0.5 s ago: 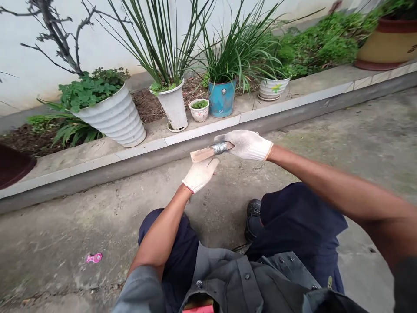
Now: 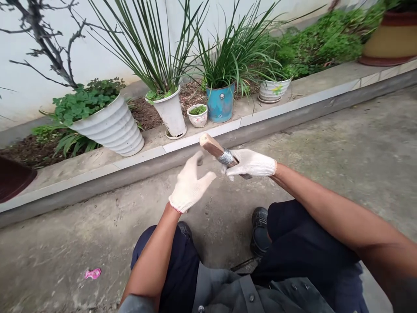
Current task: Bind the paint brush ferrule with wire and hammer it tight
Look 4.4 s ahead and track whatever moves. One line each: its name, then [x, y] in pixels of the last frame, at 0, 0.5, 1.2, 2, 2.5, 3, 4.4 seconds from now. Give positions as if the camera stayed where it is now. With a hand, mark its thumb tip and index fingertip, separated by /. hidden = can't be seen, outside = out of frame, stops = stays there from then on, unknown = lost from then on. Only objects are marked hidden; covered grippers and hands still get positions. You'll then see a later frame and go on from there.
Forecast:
wooden stick with thick wire coil: [227, 158] [221, 168] [223, 168] [225, 162] [230, 164] stops
left hand: [210, 175]/[202, 153] [198, 168]/[197, 155] [201, 169]/[200, 160] [219, 174]/[220, 181] [223, 176]/[217, 173] [211, 169]/[207, 167] [208, 171]/[212, 166]
right hand: [226, 175]/[223, 171] [225, 184]/[222, 183] [226, 184]/[223, 181] [236, 167]/[234, 167] [231, 168]/[231, 168] [233, 166]/[229, 165] [233, 166]/[227, 165]

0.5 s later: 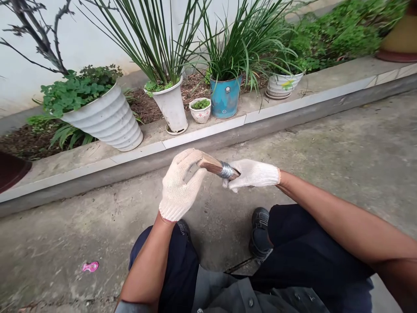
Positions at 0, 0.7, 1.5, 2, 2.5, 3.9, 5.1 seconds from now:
wooden stick with thick wire coil: [225, 170] [227, 171] [229, 163] [234, 164] [236, 164] [237, 164] [233, 158]
left hand: [201, 170]/[200, 156] [203, 171]/[203, 161] [222, 175]/[222, 183] [226, 177]/[219, 174] [214, 171]/[210, 168] [211, 173]/[215, 168] [224, 176]/[228, 176]
right hand: [229, 188]/[225, 185] [230, 187]/[226, 184] [240, 169]/[238, 168] [235, 169]/[235, 168] [237, 166]/[233, 165] [238, 167]/[230, 165] [239, 169]/[241, 168]

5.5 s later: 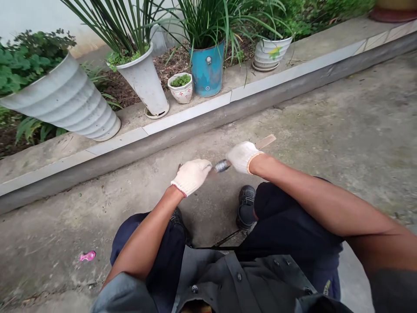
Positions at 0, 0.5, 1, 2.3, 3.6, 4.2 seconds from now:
wooden stick with thick wire coil: [227, 163] [214, 140] [225, 168] [211, 144] [224, 155] [212, 143]
darker wooden stick with thin wire band: hidden [179, 192] [175, 194] [182, 202] [184, 209] [193, 205]
left hand: [210, 168]/[210, 172] [205, 160]/[209, 162] [206, 165]/[208, 168] [207, 165]/[208, 172] [210, 174]/[212, 178] [210, 167]/[211, 172]
right hand: [237, 165]/[235, 165] [222, 154]/[226, 152] [237, 172]/[234, 170] [218, 160]/[222, 155] [233, 159]/[230, 157] [223, 157]/[227, 153]

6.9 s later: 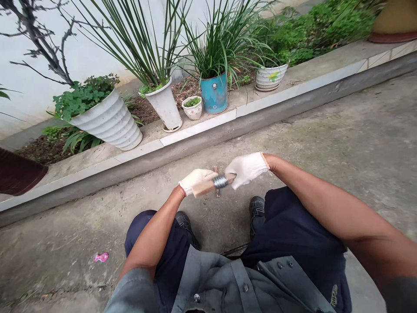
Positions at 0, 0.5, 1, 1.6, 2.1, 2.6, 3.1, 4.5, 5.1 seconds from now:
wooden stick with thick wire coil: [221, 181] [228, 161] [222, 184] [236, 172] [212, 157] [232, 176] [214, 147] [228, 167] [212, 154]
darker wooden stick with thin wire band: [218, 189] [228, 184] [227, 191] [239, 200] [241, 203] [235, 203] [234, 205] [231, 215] [231, 219]
left hand: [218, 177]/[214, 184] [216, 177]/[217, 181] [218, 178]/[214, 185] [215, 178]/[215, 184] [218, 172]/[218, 182] [213, 178]/[212, 185] [213, 169]/[213, 178] [212, 179]/[214, 182] [212, 168]/[214, 176]
right hand: [233, 189]/[237, 183] [230, 172]/[232, 166] [235, 189]/[236, 182] [237, 179]/[239, 174] [220, 169]/[226, 166] [239, 179]/[236, 178] [219, 157]/[225, 155] [236, 169]/[233, 168] [219, 165]/[225, 163]

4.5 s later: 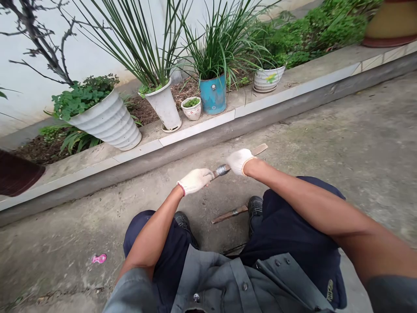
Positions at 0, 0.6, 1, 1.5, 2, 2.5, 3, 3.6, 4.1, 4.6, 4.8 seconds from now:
wooden stick with thick wire coil: [227, 167] [211, 153] [224, 163] [211, 161] [224, 162] [218, 167] [221, 153] [213, 159] [224, 160] [216, 167] [212, 145]
darker wooden stick with thin wire band: [230, 214] [230, 218] [228, 227] [224, 225] [218, 231] [214, 233] [210, 226] [209, 217] [211, 218] [211, 219] [212, 222]
left hand: [211, 179]/[214, 182] [211, 168]/[213, 175] [211, 175]/[212, 180] [209, 168]/[211, 174] [211, 177]/[211, 181] [210, 170]/[209, 175] [210, 172]/[213, 175] [208, 166]/[209, 171] [207, 169]/[208, 175] [212, 169]/[211, 176] [211, 170]/[215, 173]
right hand: [235, 168]/[232, 168] [218, 165]/[224, 162] [232, 164]/[231, 164] [219, 172]/[223, 170] [231, 163]/[230, 163] [230, 176]/[232, 171] [227, 155]/[228, 155] [222, 169]/[225, 165] [234, 164]/[230, 162] [227, 176]/[229, 172] [217, 158]/[222, 156]

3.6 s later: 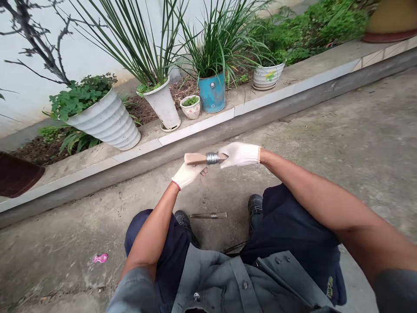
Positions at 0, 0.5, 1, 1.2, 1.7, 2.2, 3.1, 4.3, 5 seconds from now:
wooden stick with thick wire coil: [213, 158] [224, 159] [216, 166] [211, 144] [225, 167] [212, 151] [215, 161] [208, 140] [224, 161]
darker wooden stick with thin wire band: [209, 216] [211, 217] [211, 218] [212, 220] [214, 224] [214, 222] [216, 212] [223, 206] [230, 204]
left hand: [208, 165]/[209, 170] [207, 168]/[208, 173] [211, 168]/[211, 175] [211, 169]/[214, 172] [208, 169]/[208, 174] [210, 165]/[212, 171] [207, 157]/[205, 163] [207, 150]/[208, 156] [206, 157]/[206, 162]
right hand: [222, 168]/[225, 163] [233, 163]/[230, 160] [227, 175]/[229, 170] [217, 157]/[221, 155] [234, 168]/[231, 167] [219, 164]/[222, 160] [225, 165]/[225, 162] [213, 149]/[217, 146] [233, 161]/[231, 162]

